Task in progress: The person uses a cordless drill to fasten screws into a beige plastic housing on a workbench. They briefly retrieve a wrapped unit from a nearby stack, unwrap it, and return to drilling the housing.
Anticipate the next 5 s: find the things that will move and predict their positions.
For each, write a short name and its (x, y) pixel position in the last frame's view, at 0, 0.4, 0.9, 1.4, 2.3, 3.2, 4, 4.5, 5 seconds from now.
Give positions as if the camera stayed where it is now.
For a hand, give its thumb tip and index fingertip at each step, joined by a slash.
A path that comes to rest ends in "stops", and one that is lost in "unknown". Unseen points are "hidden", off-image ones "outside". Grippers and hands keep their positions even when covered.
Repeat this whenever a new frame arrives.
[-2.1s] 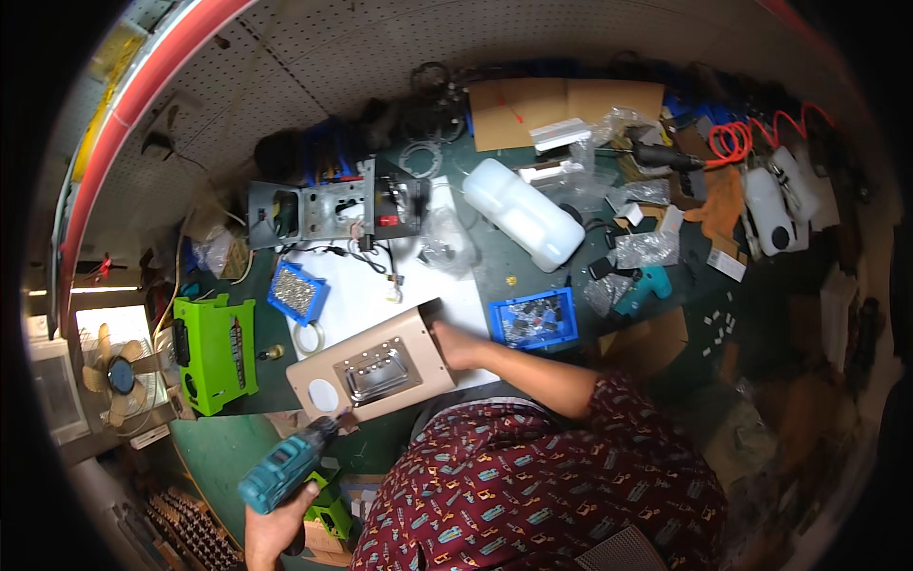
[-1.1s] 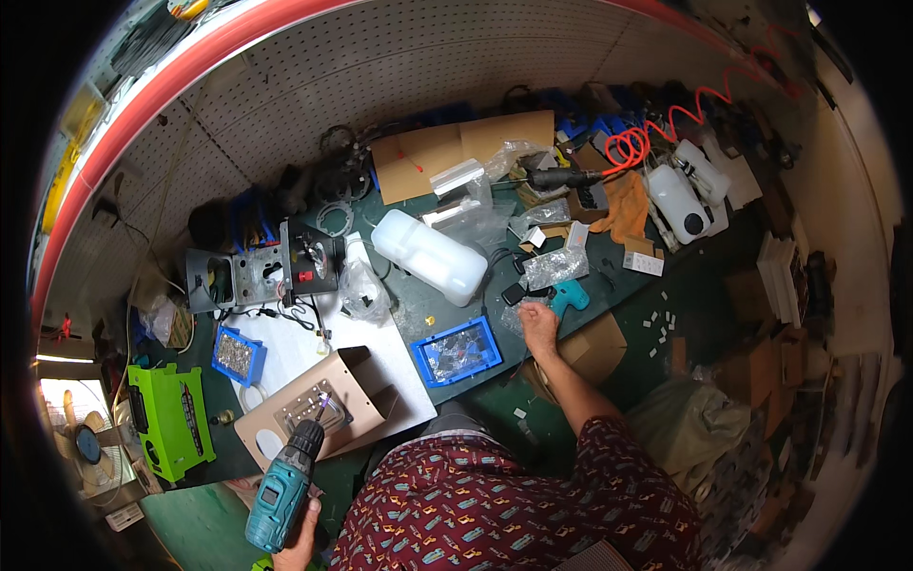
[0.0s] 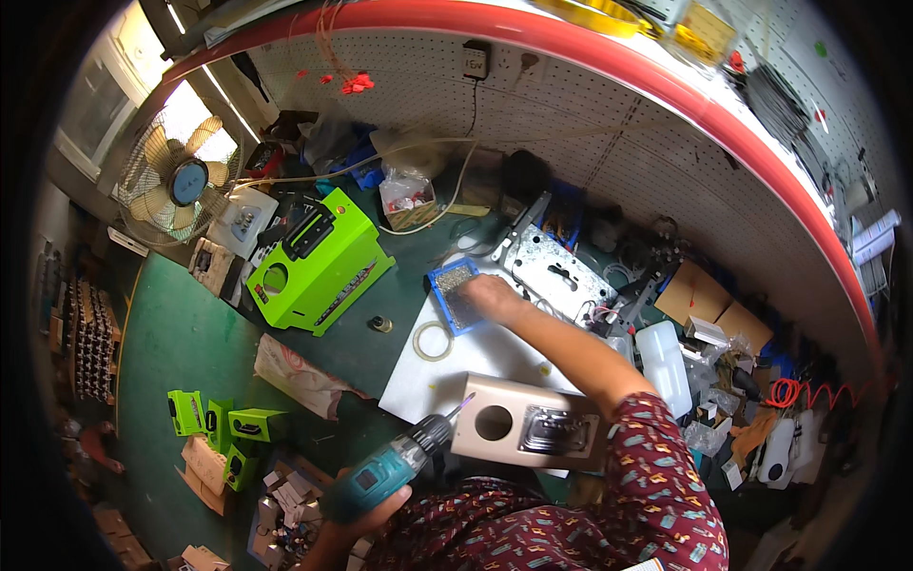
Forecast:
teal cordless drill: (382, 473) (355, 462) (389, 460) (435, 469) (428, 470) (450, 438) (464, 431) (460, 435) (448, 438)
left hand: (406, 489)/(396, 486) (378, 480)/(370, 472) (408, 479)/(403, 468) (459, 490)/(452, 471) (451, 496)/(443, 470) (462, 468)/(459, 444) (471, 463)/(471, 435) (476, 471)/(471, 440) (468, 470)/(461, 446)
right hand: (472, 298)/(468, 296) (473, 297)/(473, 299) (535, 335)/(527, 331) (562, 404)/(550, 403) (560, 422)/(544, 416) (532, 407)/(517, 400) (522, 412)/(518, 398) (523, 406)/(520, 402) (537, 403)/(531, 396)

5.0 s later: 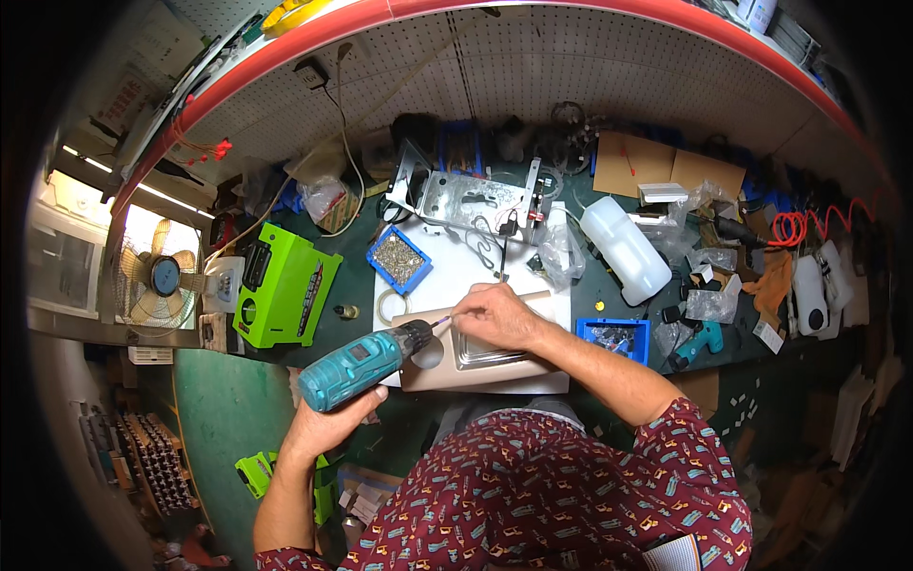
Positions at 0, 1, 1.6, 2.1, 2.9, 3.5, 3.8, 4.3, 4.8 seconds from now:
teal cordless drill: (358, 368) (368, 389) (373, 391) (373, 391) (375, 369) (399, 320) (408, 322) (396, 327) (354, 347)
left hand: (384, 393)/(377, 374) (393, 412)/(385, 398) (399, 415)/(391, 398) (399, 417)/(389, 396) (395, 394)/(389, 374) (396, 359)/(394, 333) (397, 358)/(398, 334) (399, 368)/(398, 339) (375, 385)/(372, 352)
right hand: (460, 320)/(456, 316) (479, 316)/(467, 314) (479, 325)/(468, 321) (476, 325)/(466, 323) (455, 326)/(445, 319) stops

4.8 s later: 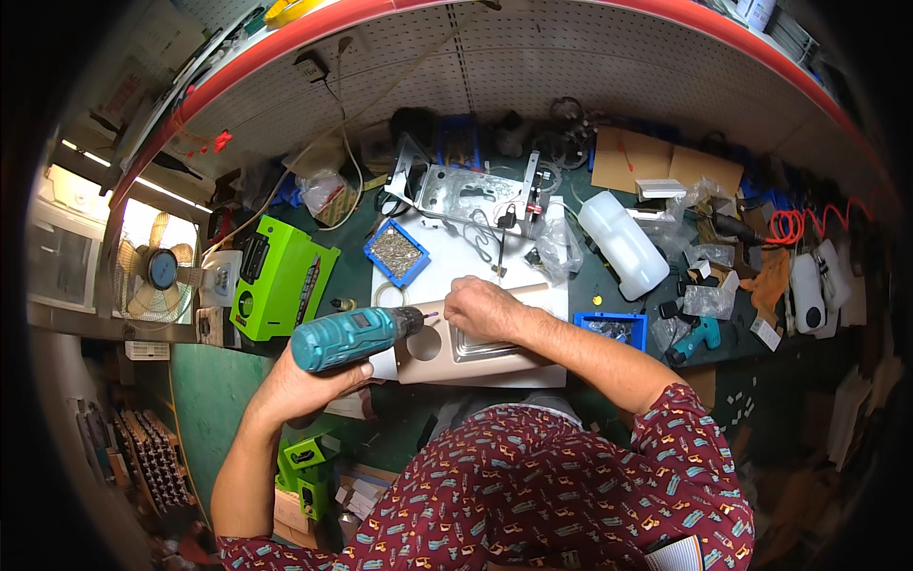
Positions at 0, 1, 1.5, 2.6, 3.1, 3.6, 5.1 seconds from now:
teal cordless drill: (351, 337) (418, 383) (445, 398) (439, 398) (465, 381) (464, 350) (479, 373)
left hand: (372, 375)/(369, 343) (442, 415)/(434, 390) (472, 428)/(464, 405) (458, 430)/(452, 403) (479, 414)/(482, 381) (492, 387)/(482, 364) (487, 405)/(477, 387)
right hand: (454, 317)/(456, 316) (549, 337)/(535, 329) (562, 346)/(548, 339) (541, 349)/(519, 334) (539, 346)/(518, 334) (535, 346)/(514, 329) (594, 337)/(592, 336)

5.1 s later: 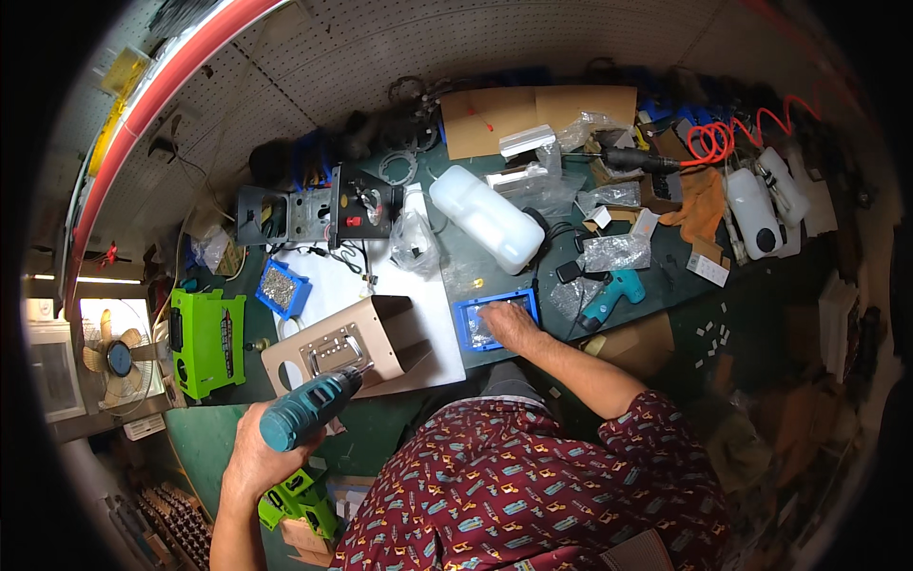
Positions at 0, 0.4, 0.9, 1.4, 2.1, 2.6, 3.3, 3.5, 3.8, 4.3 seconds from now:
right hand: (487, 321)/(486, 320) (481, 324)/(482, 324) (479, 329)/(485, 327) (381, 359)/(365, 346) (381, 361)/(370, 350) (392, 350)/(378, 348) (381, 353)/(370, 351) (381, 353)/(372, 352) (380, 353)/(372, 352) (388, 335)/(383, 341)

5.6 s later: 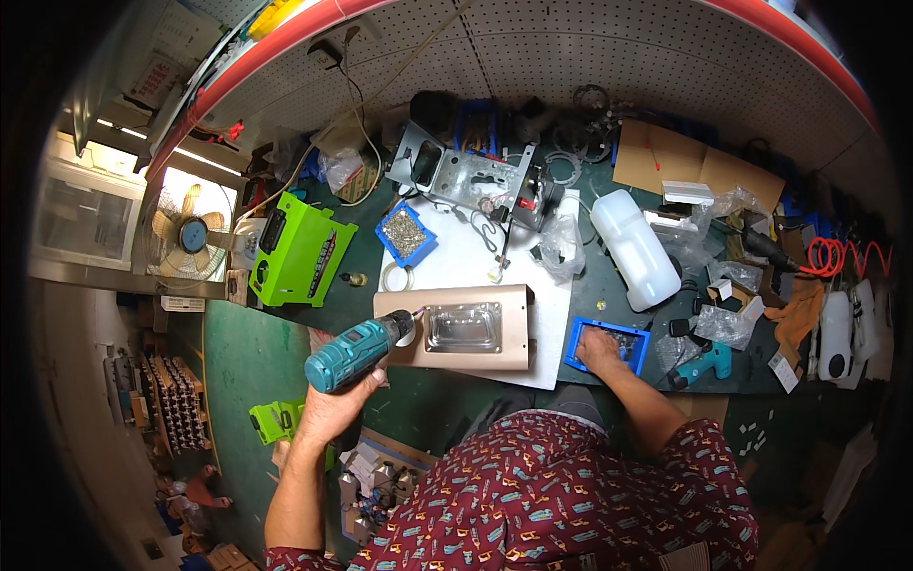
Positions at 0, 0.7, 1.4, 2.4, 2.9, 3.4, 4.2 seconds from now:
teal cordless drill: (352, 354) (353, 355) (352, 357) (362, 344) (361, 335) (363, 336) (360, 328)
right hand: (581, 347)/(586, 345) (506, 324)/(504, 318) (445, 298)/(419, 311) (431, 299)/(403, 315) (428, 303)/(402, 319) (420, 304)/(399, 323) (432, 301)/(405, 312)

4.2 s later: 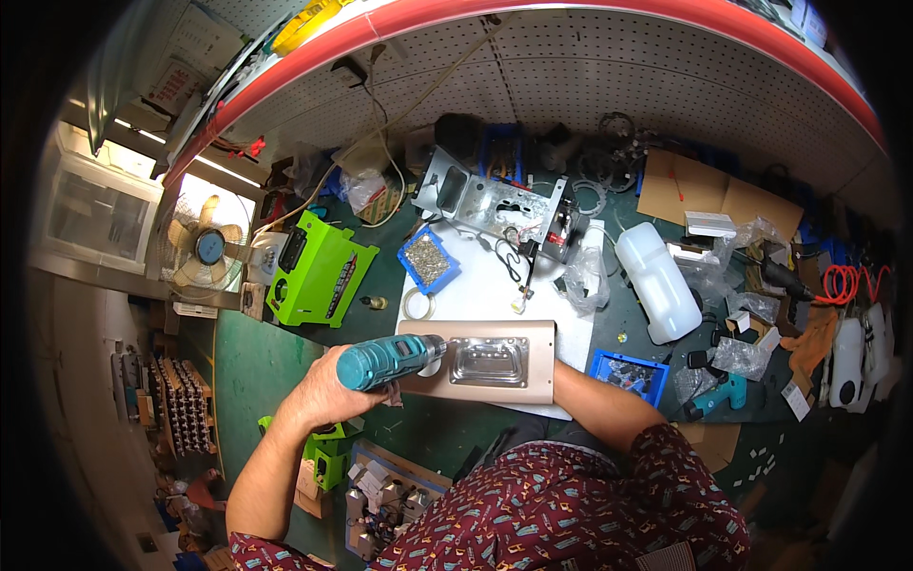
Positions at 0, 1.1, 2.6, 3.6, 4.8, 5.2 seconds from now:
teal cordless drill: (385, 361) (399, 352) (414, 423) (552, 543) (633, 547) (649, 537)
beige housing with metal handle: (476, 361) (482, 362) (507, 328) (375, 516) (489, 570) outside
left hand: (396, 400)/(396, 371) (404, 385)/(406, 357) (437, 445)/(409, 426) (563, 541)/(570, 541) (622, 544)/(632, 535) (639, 535)/(651, 524)
right hand: (460, 337)/(432, 346) (465, 320)/(427, 329) (594, 307)/(557, 322) (355, 500)/(362, 490) outside outside

